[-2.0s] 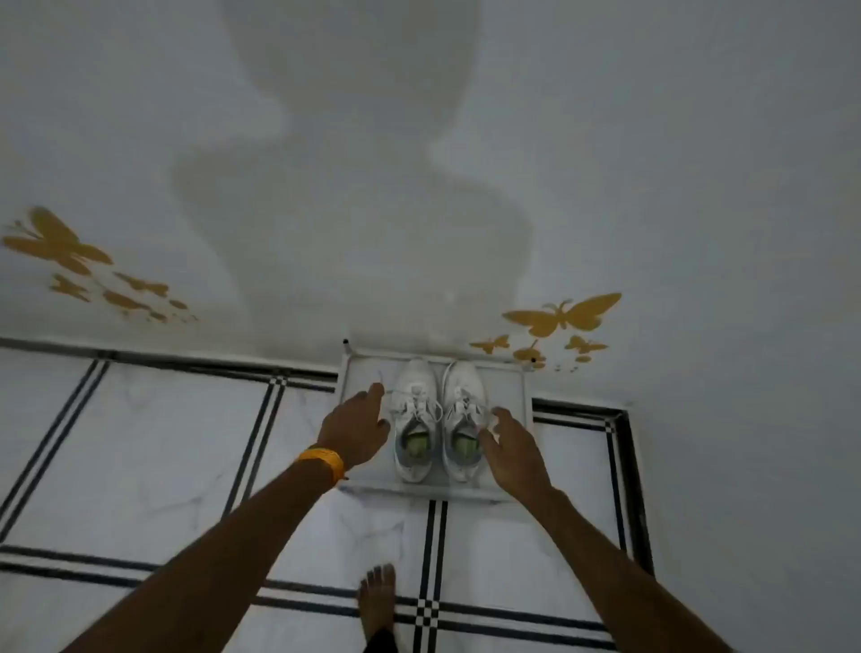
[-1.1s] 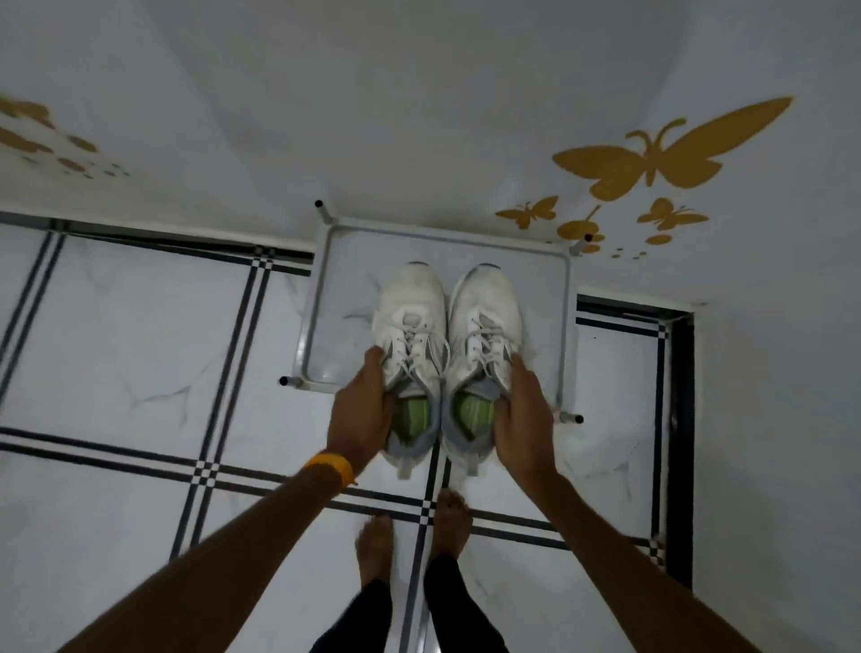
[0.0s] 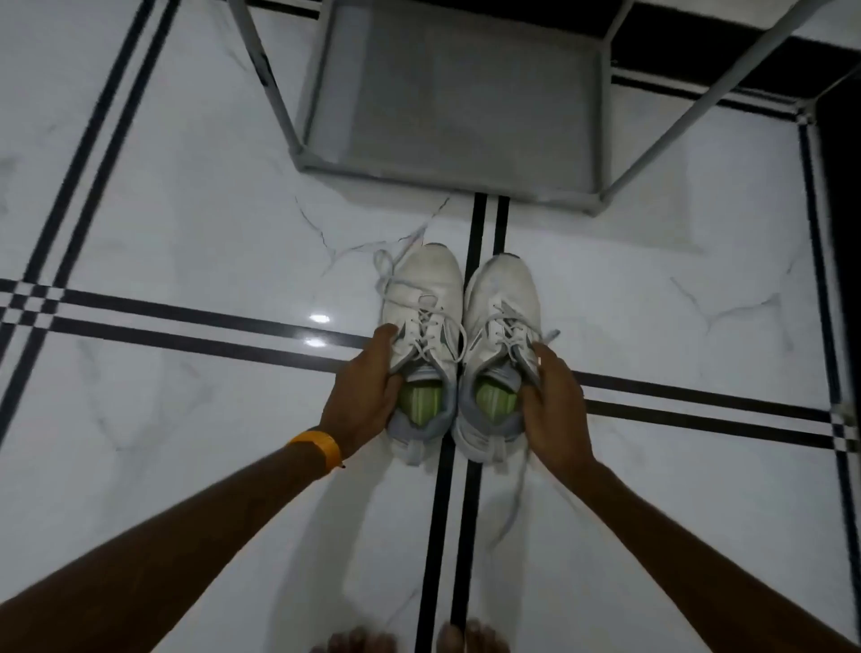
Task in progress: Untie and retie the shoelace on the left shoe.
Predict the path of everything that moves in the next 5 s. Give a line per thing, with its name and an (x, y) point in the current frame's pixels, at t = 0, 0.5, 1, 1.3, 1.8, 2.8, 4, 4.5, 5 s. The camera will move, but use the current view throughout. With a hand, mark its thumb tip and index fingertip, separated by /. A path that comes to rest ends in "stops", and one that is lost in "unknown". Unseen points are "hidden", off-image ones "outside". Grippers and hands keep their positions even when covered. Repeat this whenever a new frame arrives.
white shoelace: (424, 330) (433, 334) (427, 330) (429, 333) (429, 341) (450, 318) (443, 309) (444, 300) (431, 334)
white shoelace: (507, 335) (530, 398) stops
left hand: (401, 363)/(399, 325) (420, 343)/(422, 332) (403, 336)/(400, 332) (417, 340)/(402, 325) (427, 353)/(400, 335) (485, 270)/(453, 302) (467, 278)/(448, 299) (432, 249)/(429, 257) (304, 317)/(300, 309)
right hand: (530, 381)/(536, 343) (464, 356)/(458, 336) (451, 352)/(456, 361) (449, 352)/(459, 358) (434, 359)/(466, 365) (480, 304)/(479, 257) (502, 260)/(504, 257) (486, 268)/(502, 276) (584, 360)/(596, 359)

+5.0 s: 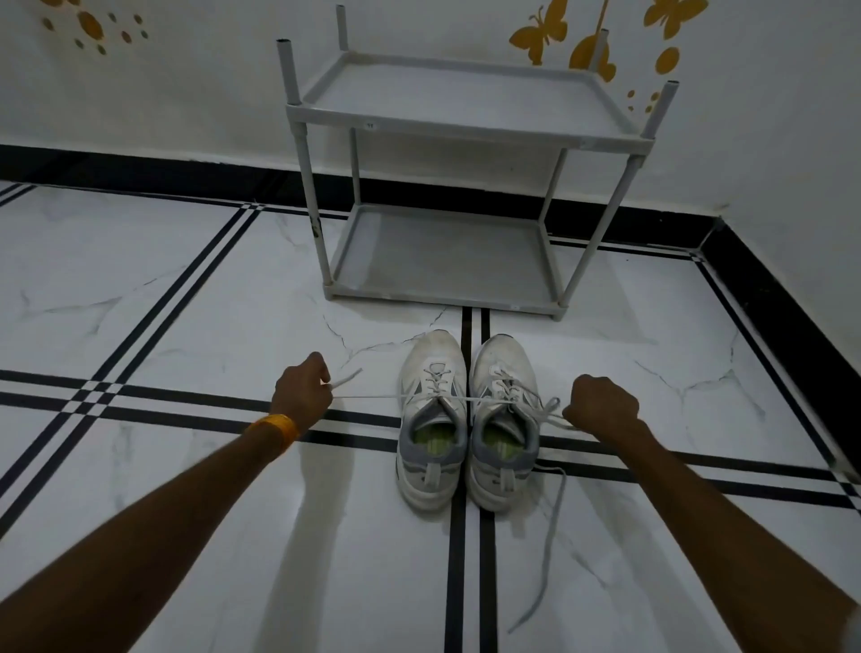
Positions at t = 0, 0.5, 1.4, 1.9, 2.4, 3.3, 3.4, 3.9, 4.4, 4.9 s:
left hand: (325, 387)/(323, 379) (423, 392)/(425, 385) (413, 395)/(407, 402) (415, 395)/(409, 401) (417, 394)/(408, 400) (436, 375)/(435, 366) (437, 375)/(433, 369) (435, 380)/(428, 373) (437, 373)/(438, 369) (439, 371)/(438, 367)
right hand: (571, 411)/(582, 407) (472, 394)/(474, 387) (439, 389)/(440, 400) (441, 363)/(428, 358) (429, 375)/(429, 374) (445, 381)/(440, 377) stops

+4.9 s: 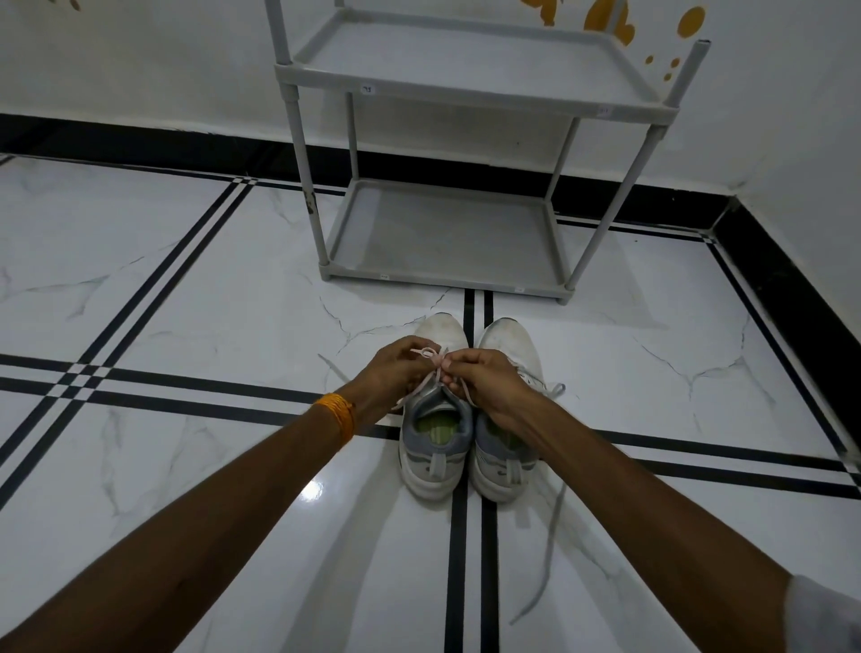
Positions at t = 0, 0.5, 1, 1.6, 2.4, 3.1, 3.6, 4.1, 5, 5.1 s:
white shoelace: (435, 364) (438, 367) (440, 373) (443, 376) (438, 384) (437, 381) (434, 381) (427, 387) (428, 377) (431, 377)
left hand: (440, 358)/(440, 354) (441, 362)/(433, 361) (439, 369)/(442, 363) (438, 375)/(444, 387) (414, 382)/(407, 374) (405, 382)/(403, 358) (398, 383)/(393, 374) (367, 378)/(369, 379) (426, 388)/(426, 368) (427, 387)/(426, 372)
right hand: (444, 366)/(436, 364) (443, 375)/(439, 367) (445, 370)/(444, 368) (440, 377)/(439, 360) (490, 384)/(497, 397) (487, 368)/(501, 383) (476, 363)/(489, 379) (476, 391)/(504, 411) (439, 403)/(438, 381) (453, 394)/(451, 383)

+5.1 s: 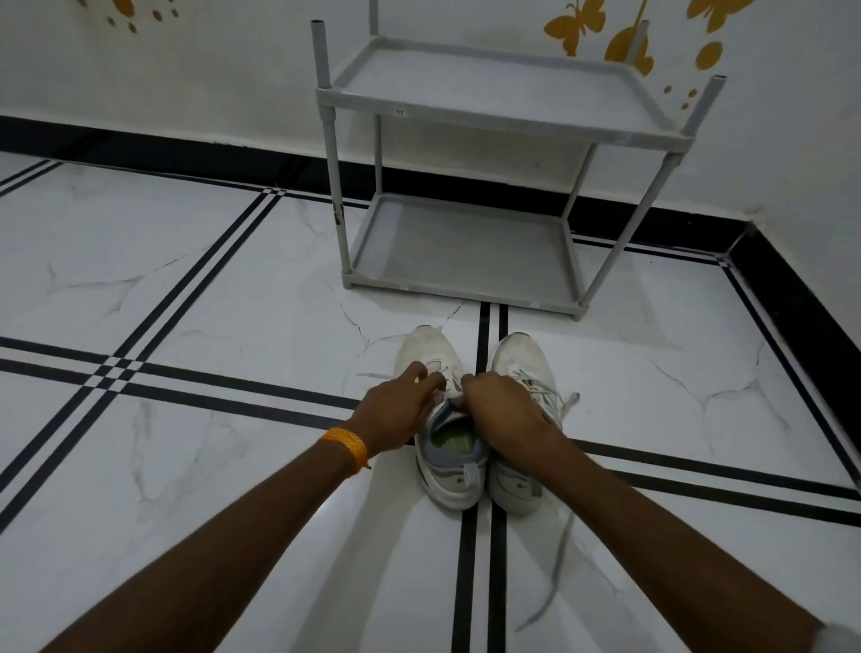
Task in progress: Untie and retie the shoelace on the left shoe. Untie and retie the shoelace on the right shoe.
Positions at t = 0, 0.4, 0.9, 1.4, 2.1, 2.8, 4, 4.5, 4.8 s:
white sneaker: (444, 416) (439, 421) (433, 420) (379, 405) (418, 422) stops
white shoelace: (447, 384) (439, 388) (437, 392) (397, 382) (428, 389) stops
white shoelace: (540, 392) (540, 392) (540, 392) (540, 392) (547, 393) (532, 390) (580, 353) (578, 352) (588, 334)
left hand: (443, 393)/(442, 379) (426, 428)/(428, 392) (422, 417)/(418, 398) (372, 365)/(366, 342) (511, 387)/(508, 394) (506, 408)/(489, 403) (559, 358)/(551, 339) (543, 298)/(534, 314) (538, 341)/(538, 307)
right hand: (467, 401)/(466, 391) (468, 401)/(468, 405) (470, 395)/(468, 413) (411, 390)/(410, 359) (544, 416)/(557, 428) (521, 416)/(560, 429) (540, 257)/(561, 269) (537, 322)/(534, 327) (553, 247)/(548, 275)

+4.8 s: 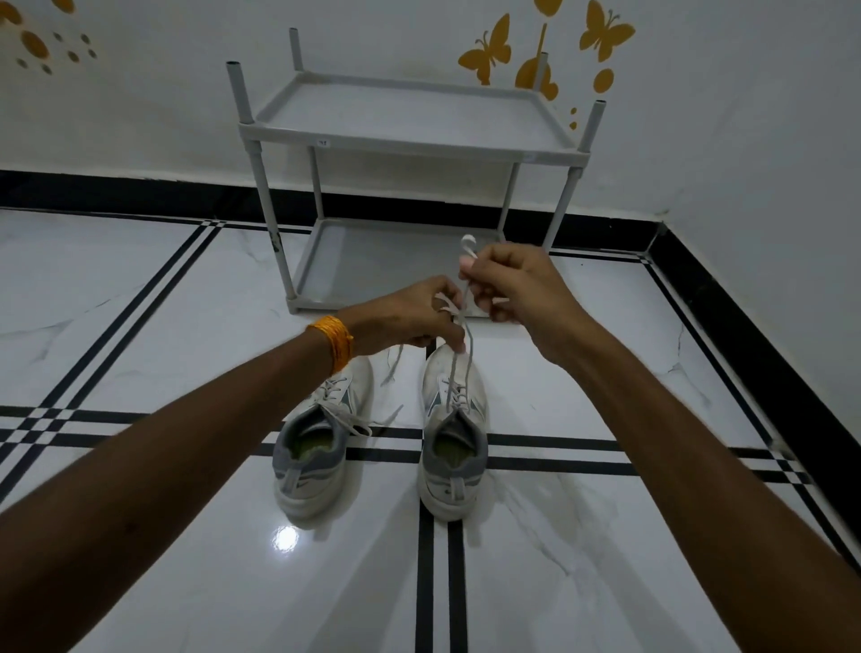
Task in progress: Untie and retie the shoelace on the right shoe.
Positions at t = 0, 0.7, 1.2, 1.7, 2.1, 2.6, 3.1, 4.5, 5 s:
white shoelace: (459, 330) (455, 352) (455, 342) (440, 403) (443, 399) (443, 410) (435, 402) stops
left hand: (465, 345)/(463, 314) (466, 324)/(459, 332) (429, 318)/(428, 319) (350, 381)/(344, 356) (428, 404)/(418, 408) (421, 410)/(410, 422) (416, 407)/(400, 428) (436, 395)/(422, 389) (446, 397)/(425, 387)
right hand: (463, 258)/(463, 284) (485, 339)/(483, 343) (503, 322)/(501, 345) (551, 443)/(554, 445) (456, 420)/(464, 426) (468, 427)/(481, 438) (451, 395)/(448, 392) (439, 405)/(435, 388) (439, 415)/(428, 395)

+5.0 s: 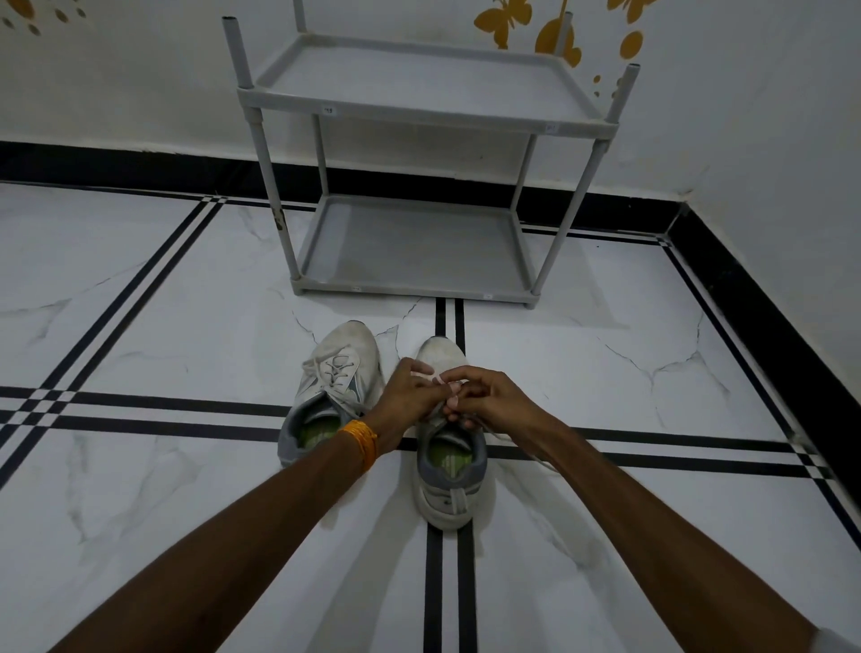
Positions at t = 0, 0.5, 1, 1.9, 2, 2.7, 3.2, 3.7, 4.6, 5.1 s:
white shoelace: (443, 386) (448, 394) (446, 395) (446, 400) (447, 404) (448, 410) stops
left hand: (457, 385)/(436, 375) (456, 390)/(453, 390) (443, 387)/(446, 388) (443, 404)/(446, 404) (429, 403)/(437, 404) (417, 409)/(417, 407) (394, 387)/(400, 391) (384, 393)/(382, 392) (444, 396)/(433, 406) (429, 403)/(416, 427)
right hand: (451, 404)/(439, 383) (457, 401)/(457, 394) (452, 394)/(454, 394) (454, 392)/(457, 393) (461, 396)/(467, 402) (494, 413)/(495, 424) (495, 422)/(498, 430) (494, 439)/(486, 428) (468, 415)/(474, 417) (481, 414)/(473, 416)

